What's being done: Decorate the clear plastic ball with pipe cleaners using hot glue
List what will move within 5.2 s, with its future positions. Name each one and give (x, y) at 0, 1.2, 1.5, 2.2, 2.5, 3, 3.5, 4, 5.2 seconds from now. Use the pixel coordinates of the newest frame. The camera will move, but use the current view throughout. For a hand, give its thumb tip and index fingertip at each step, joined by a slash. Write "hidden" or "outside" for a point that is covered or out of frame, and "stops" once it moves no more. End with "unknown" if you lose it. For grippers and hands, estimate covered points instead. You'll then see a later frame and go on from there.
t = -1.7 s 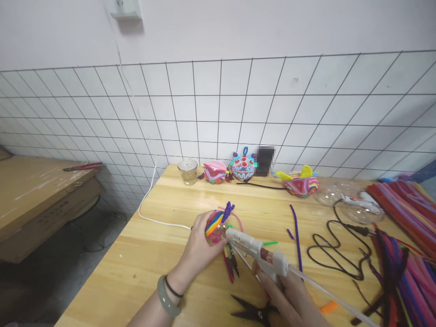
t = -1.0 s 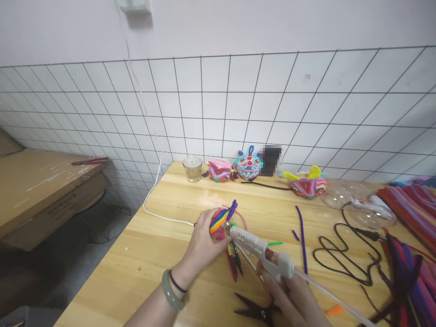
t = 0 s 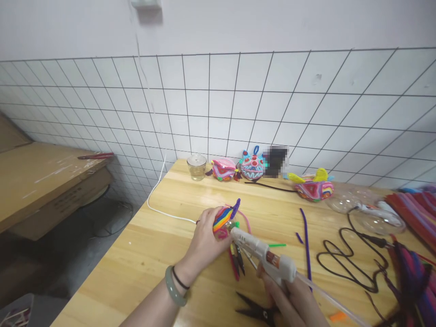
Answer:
clear plastic ball with purple ears: (224, 223) (212, 210) (202, 207) (205, 207) (207, 209) (211, 211) (210, 210) (213, 213) (218, 216)
white hot glue gun: (268, 256) (289, 232) (283, 235) (296, 252) stops
pink pipe cleaner: (246, 218) (246, 218) (246, 218) (230, 206) (262, 208) (291, 231) (280, 220) (290, 218) (248, 235)
green pipe cleaner: (275, 245) (275, 245) (275, 245) (275, 245) (275, 245) (275, 245) (270, 222) (272, 229) (254, 250)
left hand: (231, 234)/(227, 208) (220, 216)/(204, 199) (208, 207)/(195, 196) (210, 208)/(196, 196) (211, 210)/(198, 197) (216, 213)/(203, 199) (215, 213)/(204, 198) (216, 214)/(208, 201) (225, 224)/(214, 202)
right hand: (264, 277)/(259, 274) (282, 230)/(282, 242) (285, 234)/(292, 247) (230, 215)/(233, 207) (261, 200)/(257, 200) (291, 224)/(285, 228) (270, 220)/(273, 227) (267, 223)/(269, 224) (253, 221)/(261, 234)

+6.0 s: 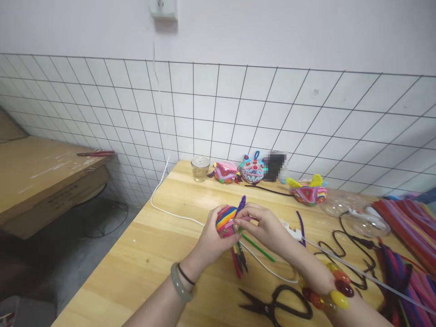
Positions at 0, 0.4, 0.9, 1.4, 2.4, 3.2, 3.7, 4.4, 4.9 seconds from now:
left hand: (240, 237)/(229, 207) (235, 230)/(230, 208) (231, 224)/(231, 208) (230, 223)/(231, 207) (228, 222)/(229, 207) (223, 218)/(228, 209) (230, 223)/(229, 210) (231, 223)/(229, 206) (227, 222)/(231, 207)

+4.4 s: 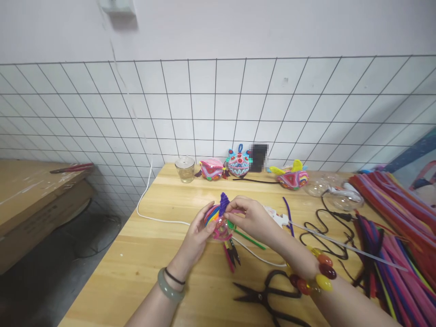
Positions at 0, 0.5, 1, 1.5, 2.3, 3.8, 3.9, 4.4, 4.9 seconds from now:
clear plastic ball with purple ears: (219, 223) (220, 224) (220, 224) (220, 227) (218, 232) (202, 217) (203, 217) (207, 220) (217, 234)
white hot glue gun: (279, 219) (279, 219) (279, 219) (279, 219) (279, 219) (273, 217) (276, 219) (292, 213) (281, 233)
pink pipe cleaner: (225, 216) (224, 217) (225, 216) (220, 222) (217, 223) (199, 196) (199, 196) (209, 200) (225, 222)
left hand: (216, 221)/(214, 204) (212, 221)/(216, 204) (215, 226)/(217, 205) (217, 224)/(217, 209) (217, 224)/(215, 213) (189, 212)/(196, 206) (189, 212)/(196, 207) (195, 214)/(201, 211) (209, 228)/(212, 207)
right hand: (227, 215)/(225, 217) (228, 215)/(226, 216) (228, 215)/(226, 216) (226, 219)/(223, 221) (223, 219)/(219, 223) (269, 229)/(284, 240) (269, 228)/(282, 238) (279, 226)/(283, 243) (274, 245)/(265, 247)

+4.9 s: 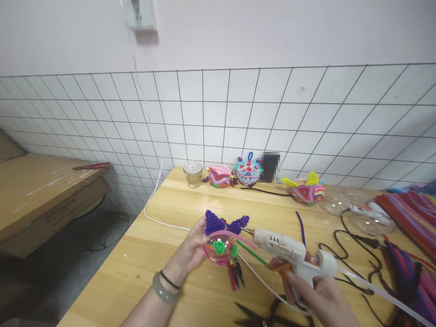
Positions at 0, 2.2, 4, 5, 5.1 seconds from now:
clear plastic ball with purple ears: (221, 246) (226, 242) (222, 237) stops
pink pipe cleaner: (230, 234) (233, 264) (234, 262) (235, 258) (235, 258)
left hand: (213, 239)/(217, 217) (219, 240)/(218, 220) (222, 243)/(218, 223) stops

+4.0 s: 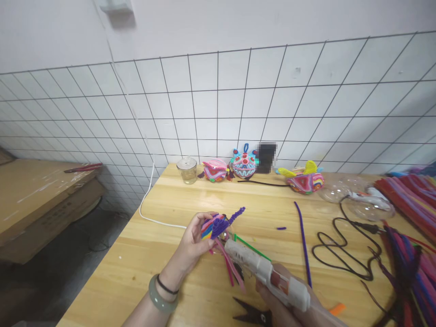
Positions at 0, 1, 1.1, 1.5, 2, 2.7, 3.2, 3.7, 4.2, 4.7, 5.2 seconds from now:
clear plastic ball with purple ears: (216, 234) (217, 235) (217, 235) (217, 236) (217, 237) (217, 237) (217, 237) (217, 236) (216, 236) (219, 241) (221, 242)
white hot glue gun: hidden hidden hidden hidden hidden (276, 263) (277, 261) (282, 257) (286, 234) (281, 232) (283, 237)
pink pipe cleaner: (229, 260) (230, 256) (230, 256) (232, 258) (232, 259) (232, 259) (232, 260) (229, 257) (224, 255) (233, 260) (228, 241)
left hand: (216, 242)/(212, 221) (216, 241)/(212, 220) (215, 240)/(212, 220) (216, 240)/(212, 219) (214, 239)/(211, 219) (214, 240)/(212, 219) (213, 240)/(212, 219) (211, 237)/(209, 217) (208, 233)/(207, 212) (214, 239)/(211, 218) (218, 241)/(214, 222)

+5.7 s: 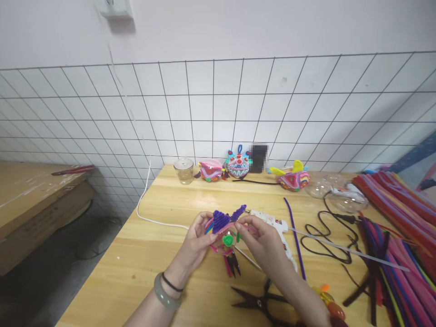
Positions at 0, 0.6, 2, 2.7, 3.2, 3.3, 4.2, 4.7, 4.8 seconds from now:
clear plastic ball with purple ears: (223, 237) (223, 238) (225, 242) (224, 242) (224, 241) (224, 241) (220, 241) (214, 234) (214, 235)
pink pipe cleaner: (228, 227) (227, 227) (230, 230) (227, 231) (223, 231) (224, 231) (223, 234) (216, 220) (218, 221)
left hand: (218, 235)/(214, 217) (219, 236)/(215, 218) (215, 234)/(219, 219) (212, 232)/(219, 218) (208, 226)/(219, 214) (205, 224)/(218, 212) (224, 234)/(224, 222) (204, 222)/(209, 218) (205, 223)/(211, 218)
right hand: (236, 224)/(235, 229) (232, 224)/(237, 233) (232, 225)/(243, 235) (229, 227)/(241, 236) (229, 226)/(225, 223) (230, 226)/(225, 222) (227, 235)/(223, 228) (230, 236)/(229, 225) (231, 233)/(229, 232)

